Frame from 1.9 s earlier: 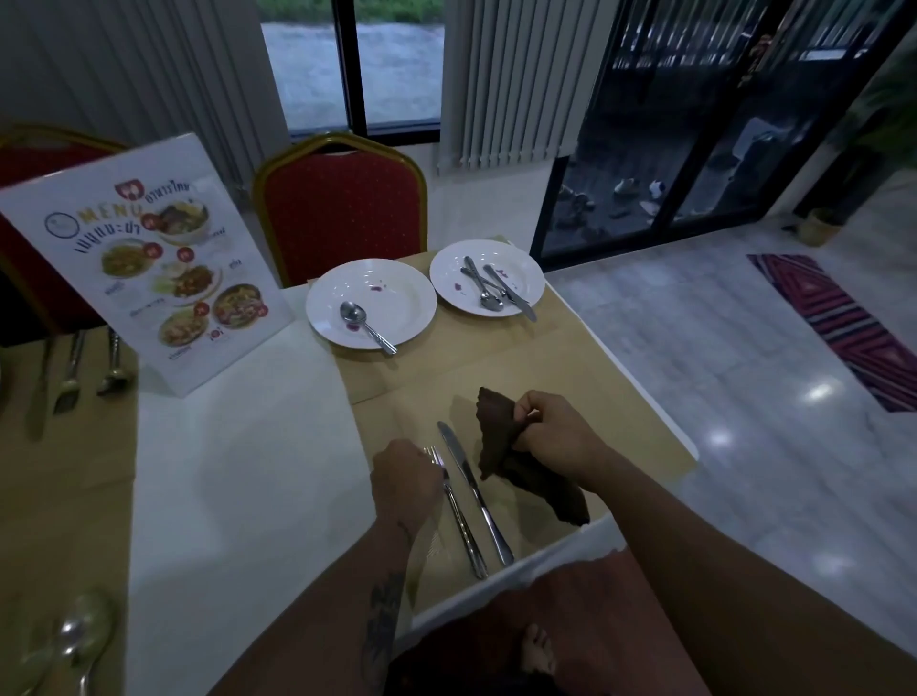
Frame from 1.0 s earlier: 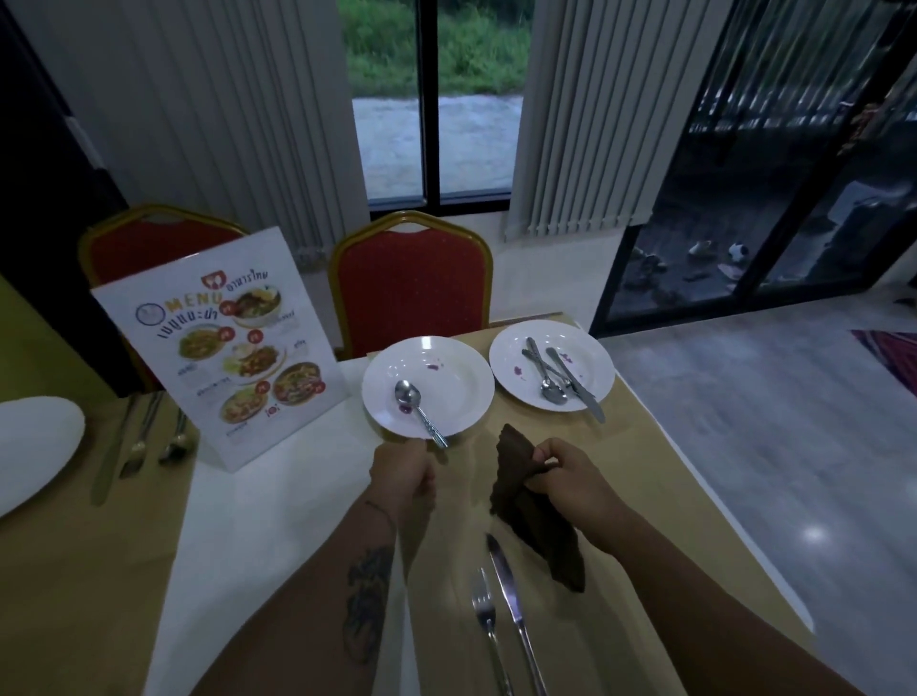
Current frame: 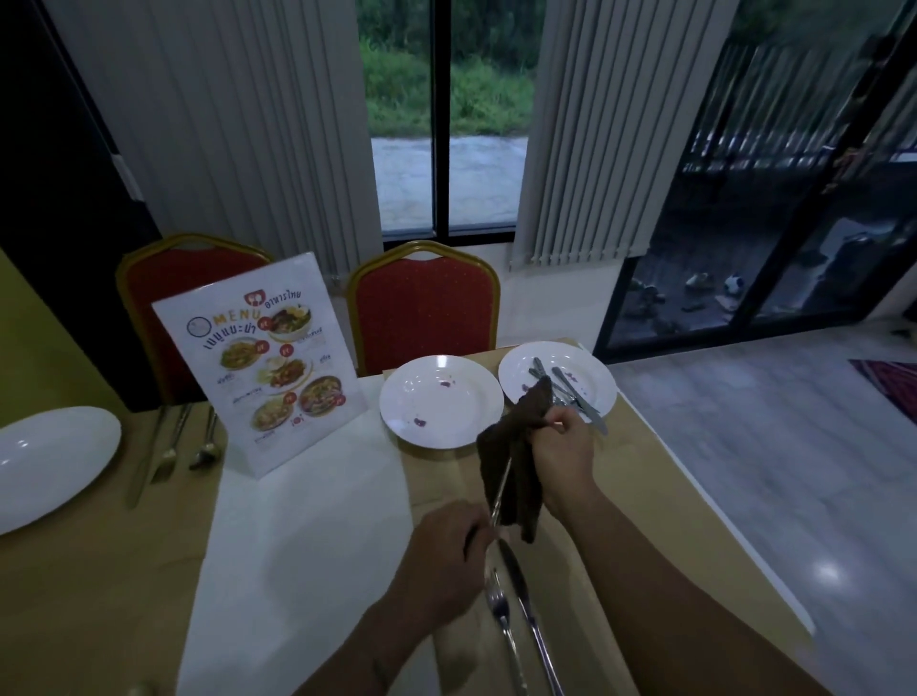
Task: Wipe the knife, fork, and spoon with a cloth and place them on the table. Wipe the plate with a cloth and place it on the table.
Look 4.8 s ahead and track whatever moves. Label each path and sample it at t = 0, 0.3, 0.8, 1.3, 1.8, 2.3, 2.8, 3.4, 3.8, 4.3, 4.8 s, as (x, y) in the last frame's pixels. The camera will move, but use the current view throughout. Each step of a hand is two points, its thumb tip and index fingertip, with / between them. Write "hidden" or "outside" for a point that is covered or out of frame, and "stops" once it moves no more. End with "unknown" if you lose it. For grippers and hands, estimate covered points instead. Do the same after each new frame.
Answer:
dark brown cloth: (513, 456) (505, 463) (479, 523) (510, 621) (571, 562) (548, 572) (541, 510) (541, 456) (497, 391) (464, 429) (472, 454)
silver spoon: (503, 485) (468, 472) (490, 432) (452, 494) (456, 647) (460, 664) (452, 639) stops
white round plate: (441, 400) (441, 400) (441, 400) (441, 400) (441, 400) (441, 400) (441, 400) (442, 400) (430, 418) (453, 455) (456, 449)
left hand: (492, 524)/(486, 547) (448, 544)/(454, 575) (420, 441)/(430, 448) (421, 481)/(433, 487) (437, 593)/(442, 589) (434, 601)/(429, 619) (419, 507)/(425, 518) (428, 435)/(421, 436) (409, 464)/(408, 442) (413, 492)/(423, 426) (407, 492)/(426, 423)
right hand: (532, 440)/(535, 428) (522, 438)/(517, 419) (497, 491)/(488, 477) (519, 603)/(510, 581) (586, 536)/(580, 519) (557, 543)/(554, 529) (547, 476)/(545, 467) (534, 425)/(530, 426) (510, 393)/(501, 386) (469, 450)/(474, 433) (489, 481)/(466, 436)

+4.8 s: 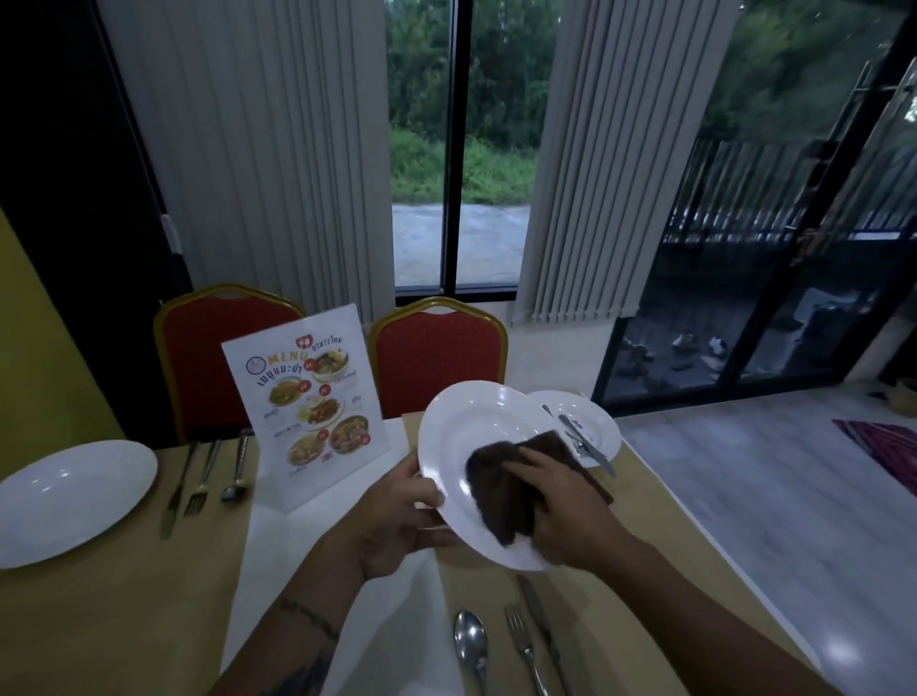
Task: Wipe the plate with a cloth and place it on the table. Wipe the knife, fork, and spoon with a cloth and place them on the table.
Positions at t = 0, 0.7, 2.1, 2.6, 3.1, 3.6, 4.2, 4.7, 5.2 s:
dark brown cloth: (504, 482) (531, 442) (534, 399) (556, 436) (553, 440) (696, 503) (771, 584) (710, 551) (682, 494)
white round plate: (496, 474) (522, 482) (528, 482) (539, 478) (497, 454) (630, 567) (651, 629) (661, 623) (661, 623)
left hand: (461, 506)/(471, 449) (466, 494)/(486, 445) (471, 395)/(479, 402) (469, 409)/(478, 416) (432, 418)/(434, 405) (549, 586)/(566, 556) (594, 637)/(608, 620) (582, 600)/(579, 596) (595, 485)/(602, 487)
right hand: (521, 506)/(498, 466) (530, 470)/(527, 415) (540, 422)/(549, 371) (531, 453)/(534, 410) (553, 476)/(556, 432) (720, 531)/(706, 500) (787, 567)/(765, 540) (726, 536)/(704, 511) (688, 478)/(676, 457)

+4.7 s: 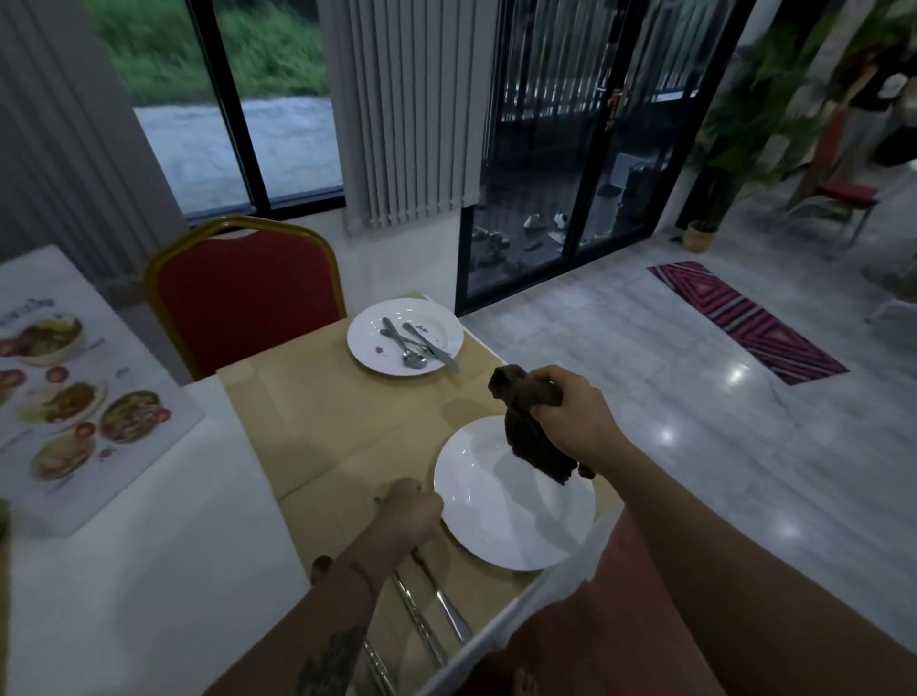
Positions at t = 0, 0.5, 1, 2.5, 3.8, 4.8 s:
dark brown cloth: (530, 423) (510, 375) (528, 356) (337, 433) (392, 420) (407, 394)
silver table knife: (431, 347) (431, 347) (436, 344) (324, 351) (311, 382) (302, 342)
left hand: (431, 504)/(432, 498) (431, 390)/(438, 390) (461, 367)/(469, 370) (264, 367)/(280, 385) (309, 371)/(307, 372) (332, 346)/(333, 343)
right hand: (541, 405)/(522, 388) (513, 358)/(500, 341) (532, 345)/(518, 330) (344, 403)/(329, 390) (398, 404)/(386, 399) (409, 377)/(400, 371)

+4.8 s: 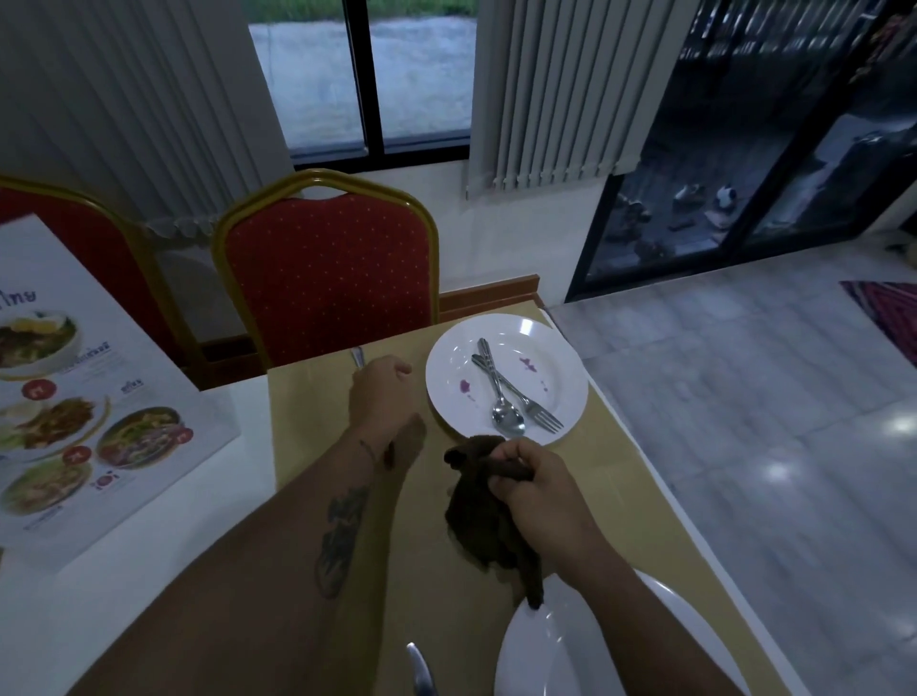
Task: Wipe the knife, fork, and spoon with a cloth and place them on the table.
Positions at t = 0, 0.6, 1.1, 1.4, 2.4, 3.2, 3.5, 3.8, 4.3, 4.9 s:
dark brown cloth: (487, 517) (592, 495) (630, 445) (616, 476) (415, 606) (507, 530) (470, 507) (482, 505) (494, 499) (527, 480)
silver table knife: (364, 370) (371, 401) stops
silver fork: (517, 393) (538, 398) (606, 378) (531, 530) (423, 630) (359, 511) (338, 455) (336, 429) (336, 396) (340, 407)
left hand: (404, 377)/(407, 369) (526, 410)/(533, 383) (589, 390)/(599, 383) (558, 515)/(563, 521) (400, 502)/(405, 530) (260, 590)/(270, 572) (333, 524)/(333, 526) (342, 472)/(355, 482) (339, 436)/(350, 445) (392, 409)/(397, 398)
right hand: (496, 481)/(484, 477) (607, 465)/(594, 459) (636, 442)/(639, 426) (648, 452)/(648, 437) (442, 559)/(458, 530) (524, 500)/(514, 474) (484, 468)/(474, 449) (494, 477)/(488, 462) (504, 478)/(500, 462) (539, 454)/(533, 439)

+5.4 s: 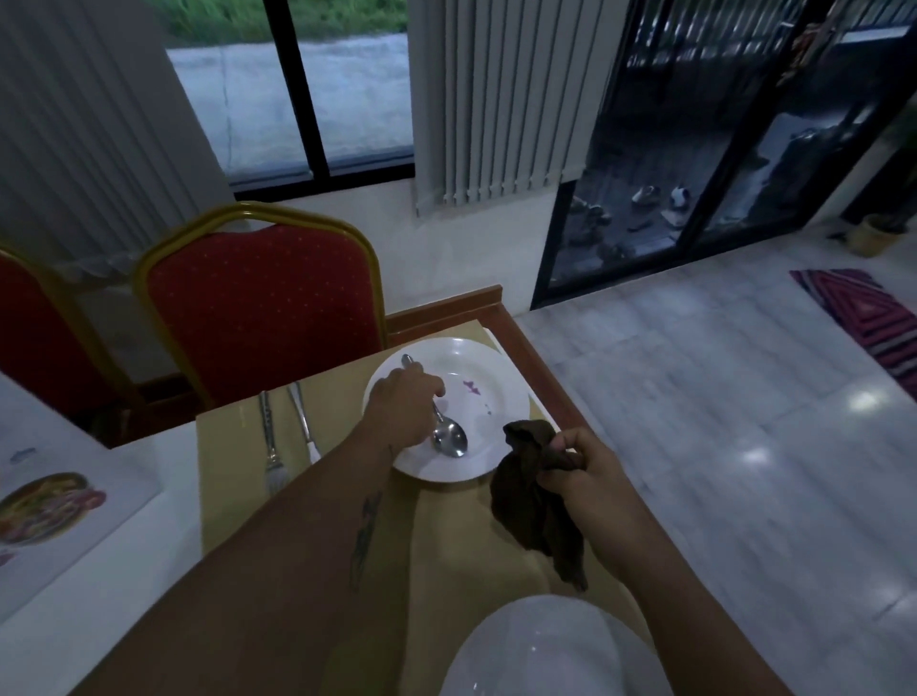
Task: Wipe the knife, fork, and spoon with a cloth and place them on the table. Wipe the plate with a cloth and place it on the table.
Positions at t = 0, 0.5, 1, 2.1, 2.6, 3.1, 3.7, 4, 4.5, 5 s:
dark brown cloth: (534, 499) (548, 491) (447, 460) (218, 658) (322, 582) (371, 524) (444, 513) (434, 507) (499, 455) (475, 458)
white round plate: (447, 409) (447, 409) (447, 409) (447, 409) (447, 409) (447, 409) (447, 409) (447, 409) (435, 414) (415, 477)
silver spoon: (436, 412) (447, 398) (427, 499) outside (150, 601) (180, 524) (212, 465) stops
left hand: (430, 411)/(443, 385) (433, 395)/(438, 385) (432, 484)/(441, 482) (157, 524)/(216, 524) (127, 601)/(135, 586) (217, 588)/(221, 597) (231, 490)/(229, 508) (225, 492)/(227, 508) (399, 442)/(389, 433) (366, 524)/(380, 486)
right hand: (548, 476)/(543, 464) (564, 463)/(561, 456) (473, 459)/(471, 442) (242, 607)/(233, 554) (343, 544)/(317, 509) (395, 477)/(384, 454) (464, 488)/(454, 468) (451, 478)/(445, 457) (513, 416)/(505, 405) (476, 430)/(470, 404)

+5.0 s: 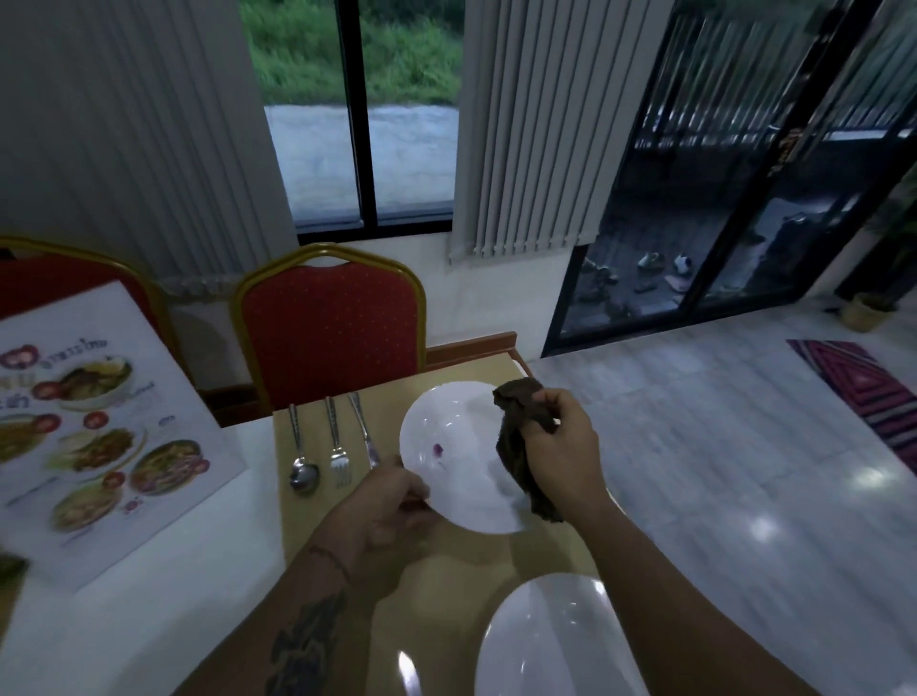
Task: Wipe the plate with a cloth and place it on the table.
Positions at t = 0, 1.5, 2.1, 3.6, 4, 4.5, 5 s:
dark brown cloth: (523, 442) (456, 442) (439, 424) (449, 487) (425, 365) (536, 519) (484, 462)
white round plate: (474, 456) (263, 673) (342, 610) (313, 511) (362, 641) (379, 597) (477, 620)
left hand: (429, 496)/(440, 468) (224, 632)/(273, 501) (310, 430)/(327, 444) (207, 359)/(279, 394) (281, 383)/(332, 456) (298, 426)/(328, 419) (380, 504)/(425, 482)
right hand: (524, 422)/(522, 401) (470, 446)/(475, 370) (473, 412)/(443, 353) (440, 565)/(415, 502) (424, 400)/(435, 305) (524, 477)/(516, 431) (448, 509)/(429, 451)

